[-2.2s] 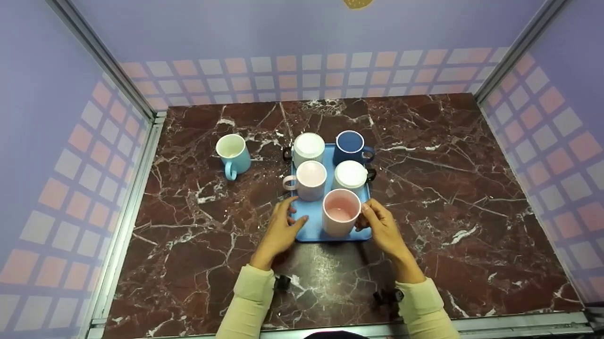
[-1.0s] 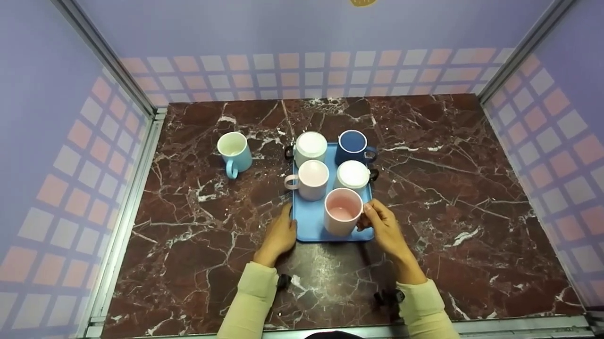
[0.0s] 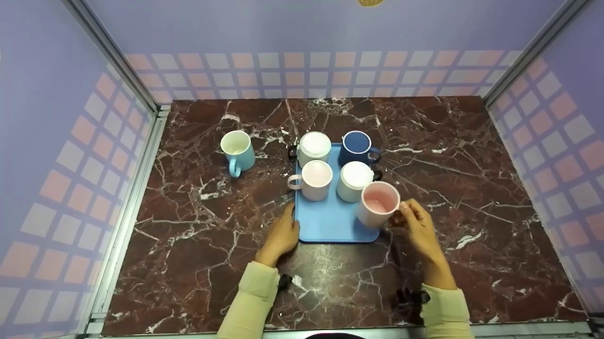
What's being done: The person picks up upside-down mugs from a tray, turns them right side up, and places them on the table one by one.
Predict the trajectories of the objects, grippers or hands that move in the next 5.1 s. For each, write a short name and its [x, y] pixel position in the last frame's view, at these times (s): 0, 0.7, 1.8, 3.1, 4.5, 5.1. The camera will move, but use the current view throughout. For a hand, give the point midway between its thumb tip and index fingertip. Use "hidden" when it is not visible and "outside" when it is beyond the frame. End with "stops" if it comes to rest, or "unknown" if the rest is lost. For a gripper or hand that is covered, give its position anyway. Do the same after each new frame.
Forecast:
pink mug: [377, 204] [404, 191] [410, 163] [396, 145] stops
right hand: [396, 205] [417, 198] [413, 174] [395, 153] [400, 168] [387, 186]

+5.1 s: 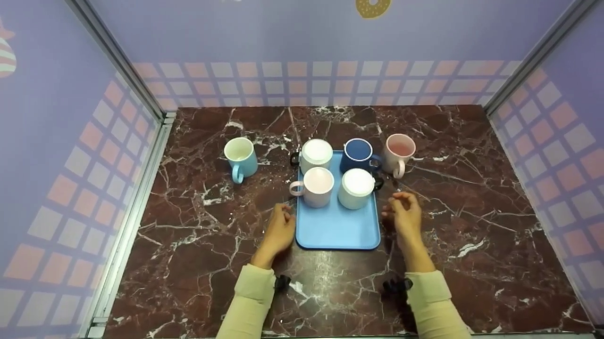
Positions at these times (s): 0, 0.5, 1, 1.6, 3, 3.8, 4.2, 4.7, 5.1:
pink mug: [318, 186] [318, 186] [318, 186] [318, 187] [322, 191] [336, 203] [344, 208] stops
left hand: [289, 207] [285, 189] [289, 178] [296, 183] [300, 189] [312, 200] [319, 205] stops
right hand: [389, 194] [355, 197] [330, 197] [323, 197] [328, 201] [337, 204] stops

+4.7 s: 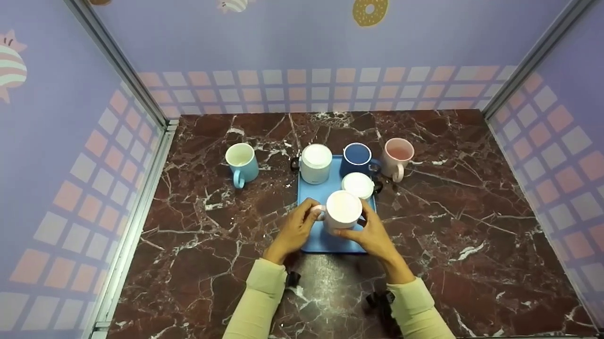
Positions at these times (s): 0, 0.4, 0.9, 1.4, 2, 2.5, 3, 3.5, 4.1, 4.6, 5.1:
left hand: [318, 207] [317, 207] [318, 206] [318, 205] [314, 208] [314, 220] [316, 220] [318, 222] [318, 224] [318, 218] [318, 215]
right hand: [337, 211] [336, 210] [337, 210] [337, 210] [338, 209] [337, 207] [338, 208] [341, 207] [352, 199] stops

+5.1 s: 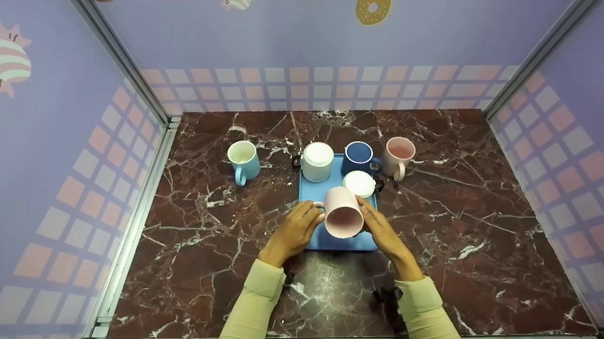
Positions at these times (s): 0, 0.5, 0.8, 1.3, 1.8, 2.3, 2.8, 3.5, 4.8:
right hand: [355, 197] [353, 198] [350, 205] [343, 214] [342, 210] [344, 210] [346, 210] [358, 208] [370, 208]

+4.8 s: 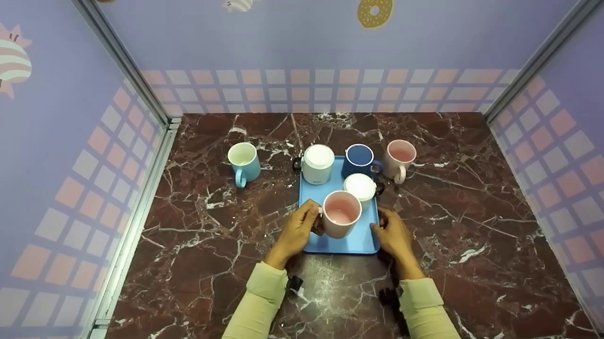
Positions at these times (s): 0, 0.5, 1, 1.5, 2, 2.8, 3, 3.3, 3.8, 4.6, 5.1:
pink mug: [341, 214] [338, 213] [336, 213] [332, 212] [314, 205] [287, 180] [279, 173] [275, 169] [272, 163] stops
left hand: [316, 209] [314, 209] [312, 209] [307, 208] [290, 202] [274, 189] [271, 185] [268, 179] [268, 172] [269, 173] [270, 187]

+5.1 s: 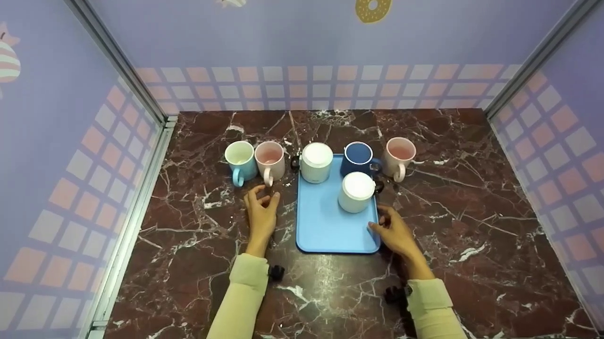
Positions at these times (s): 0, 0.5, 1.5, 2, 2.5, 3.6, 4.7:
white mug with black handle: [357, 191] [357, 191] [357, 191] [355, 192] [348, 192] [336, 207] [340, 210]
left hand: [268, 186] [313, 193] [350, 188] [348, 189] [340, 189] [330, 203] [327, 209]
right hand: [370, 210] [382, 203] [377, 183] [377, 185] [372, 184] [357, 197] [362, 200]

